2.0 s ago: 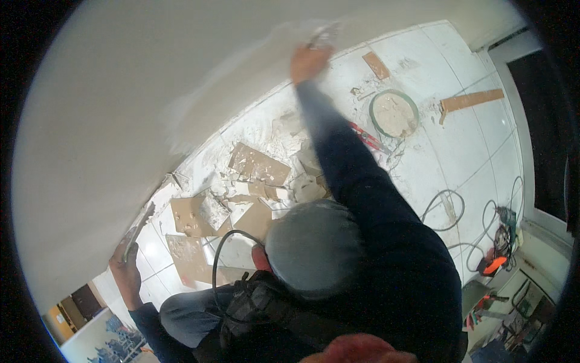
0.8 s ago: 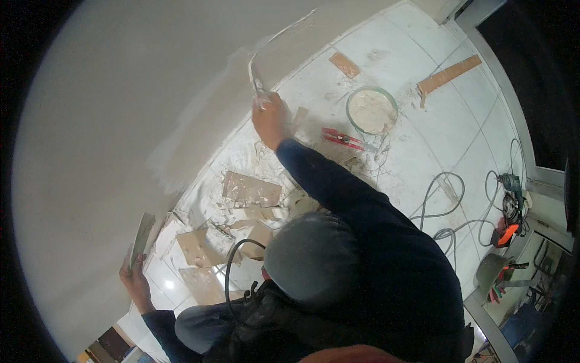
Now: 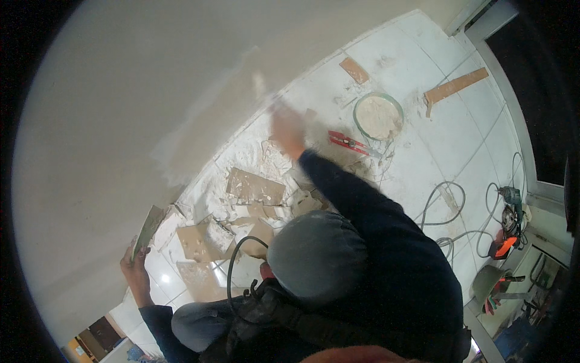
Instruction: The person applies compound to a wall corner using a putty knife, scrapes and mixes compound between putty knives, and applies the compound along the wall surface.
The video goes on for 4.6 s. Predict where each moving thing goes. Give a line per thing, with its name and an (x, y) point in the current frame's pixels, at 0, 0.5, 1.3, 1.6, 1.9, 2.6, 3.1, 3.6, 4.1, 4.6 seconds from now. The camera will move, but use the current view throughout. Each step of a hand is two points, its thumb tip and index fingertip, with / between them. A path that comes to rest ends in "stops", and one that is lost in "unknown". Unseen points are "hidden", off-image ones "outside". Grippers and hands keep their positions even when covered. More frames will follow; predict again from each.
compound-covered putty knife: (265, 93) (254, 100) (349, 51) (272, 90) (349, 60) (297, 85) (313, 64) (357, 34) (264, 125) (376, 118)
green flat scraper blade: (147, 231) (142, 235) (139, 235) (137, 231) (135, 237) (136, 235) (133, 239) (137, 239) (142, 233) (162, 219)
left hand: (141, 248)/(137, 237) (139, 250)/(135, 240) (136, 249)/(137, 243) (135, 246)/(135, 242) (133, 252)/(134, 246) (132, 250)/(133, 243) (132, 255)/(132, 249) (133, 256)/(134, 250) (137, 249)/(139, 243) (154, 231)/(155, 224)
right hand: (278, 108)/(280, 104) (268, 112)/(273, 104) (343, 63)/(346, 63) (268, 109)/(272, 107) (334, 73)/(337, 76) (305, 98)/(309, 94) (308, 81)/(312, 77) (344, 48)/(345, 48) (281, 144)/(282, 140) (396, 123)/(391, 117)

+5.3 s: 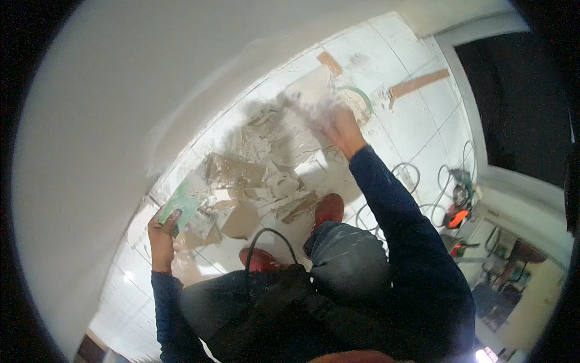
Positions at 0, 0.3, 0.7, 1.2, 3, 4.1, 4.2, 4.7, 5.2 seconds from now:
compound-covered putty knife: (311, 94) (343, 41) (245, 82) (360, 35) (331, 44) (293, 49) (230, 98) (195, 123) (187, 129)
green flat scraper blade: (182, 203) (165, 216) (173, 274) (165, 247) (134, 256) (133, 264) (134, 258) stops
left hand: (177, 216)/(177, 208) (159, 231)/(159, 223) (172, 287)/(171, 281) (161, 256)/(162, 251) (132, 266)/(131, 261) (130, 270)/(130, 263) (132, 268)/(132, 261) stops
right hand: (326, 113)/(321, 106) (344, 48)/(342, 47) (238, 99)/(242, 89) (355, 45)/(356, 37) (321, 58)/(323, 58) (286, 66)/(290, 67) (232, 113)/(235, 108) (199, 127)/(205, 114) (185, 143)/(188, 129)

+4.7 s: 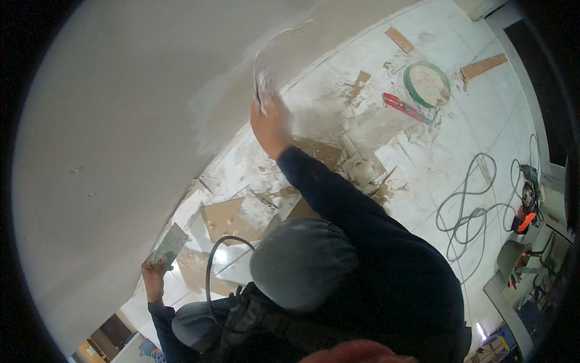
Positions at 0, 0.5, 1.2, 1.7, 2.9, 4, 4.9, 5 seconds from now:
compound-covered putty knife: (260, 86) (249, 96) (304, 76) (263, 108) (258, 114) (319, 82) (287, 103) (339, 64)
right hand: (265, 91)/(273, 76) (246, 112)/(251, 97) (301, 99)/(305, 88) (271, 130)/(273, 115) (266, 125)/(270, 110) (314, 89)/(319, 77) (289, 113)/(294, 102) (337, 81)/(343, 75)

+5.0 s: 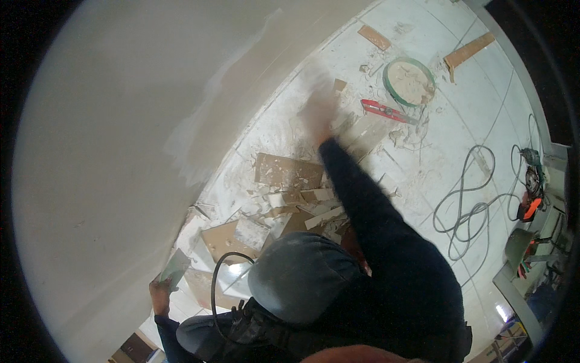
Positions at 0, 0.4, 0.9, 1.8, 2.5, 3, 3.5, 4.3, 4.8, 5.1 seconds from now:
compound-covered putty knife: (314, 74) (345, 18) (328, 60) (341, 42) (236, 118) (320, 37) (255, 119) (250, 53) (271, 42) (222, 146)
green flat scraper blade: (174, 270) (173, 281) (175, 271) (175, 274) (177, 269) (175, 288) (176, 288) (174, 285) stops
left hand: (169, 279)/(170, 274) (170, 290)/(171, 285) (168, 281)/(170, 276) (171, 282)/(171, 276) (172, 280)/(173, 276) (172, 297)/(172, 291) (174, 299)/(174, 292) (170, 294)/(172, 289) stops
right hand: (314, 92)/(319, 85) (341, 32)/(343, 33) (327, 73)/(328, 74) (338, 61)/(344, 50) (242, 135)/(244, 120) (321, 53)/(325, 44) (252, 130)/(256, 125) (239, 75)/(252, 72) (267, 70)/(276, 69) (230, 155)/(230, 136)

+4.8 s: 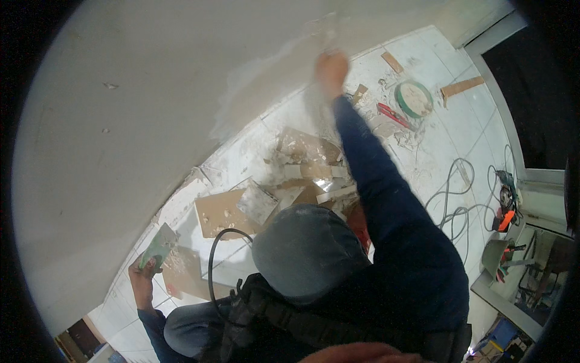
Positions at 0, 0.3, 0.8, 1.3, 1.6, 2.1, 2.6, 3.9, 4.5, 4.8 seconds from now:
compound-covered putty knife: (330, 38) (265, 103) (263, 91) (330, 53) (279, 107) (235, 119) (302, 64) (265, 140) (355, 69) (290, 84)
green flat scraper blade: (158, 248) (160, 243) (161, 240) (160, 245) (161, 246) (159, 245) (158, 264) (198, 235) (163, 267) (151, 277)
left hand: (151, 258)/(153, 253) (154, 255)/(156, 250) (155, 252)/(158, 248) (154, 257)/(156, 250) (155, 257)/(157, 251) (154, 256)/(156, 249) (153, 276)/(156, 271) (192, 238)/(193, 232) (159, 279)/(159, 271) (147, 286)/(148, 281)
right hand: (320, 57)/(325, 59) (269, 114)/(275, 96) (266, 100)/(272, 92) (320, 69)/(322, 72) (277, 119)/(281, 106) (245, 124)/(249, 114) (295, 79)/(299, 77) (275, 162)/(279, 157) (355, 76)/(352, 74) (283, 94)/(292, 91)

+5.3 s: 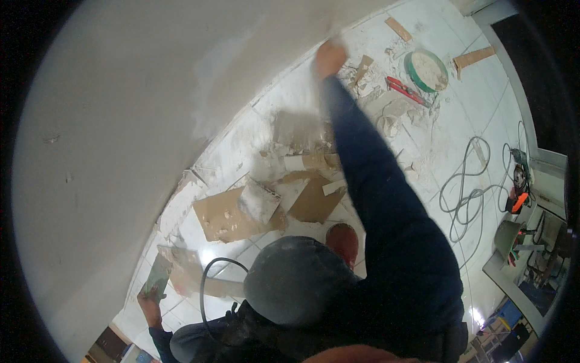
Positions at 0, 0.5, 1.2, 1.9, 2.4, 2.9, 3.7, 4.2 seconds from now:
compound-covered putty knife: (336, 33) (380, 27) (355, 30) (289, 88) (323, 34) (383, 10) (334, 45) (330, 17)
green flat scraper blade: (156, 278) (157, 276) (157, 283) (157, 273) (159, 275) (161, 290) (161, 281) (166, 293)
left hand: (154, 286)/(154, 280) (154, 292)/(154, 286) (153, 293)/(153, 287) (153, 282)/(153, 277) (156, 288)/(155, 280) (158, 290)/(158, 284) (157, 290)/(157, 283) (162, 294)/(163, 288)
right hand: (325, 45)/(329, 44) (358, 37)/(358, 39) (345, 45)/(346, 43) (298, 88)/(295, 77) (306, 48)/(310, 47) (390, 21)/(387, 20) (331, 57)/(336, 51) (336, 30)/(339, 28)

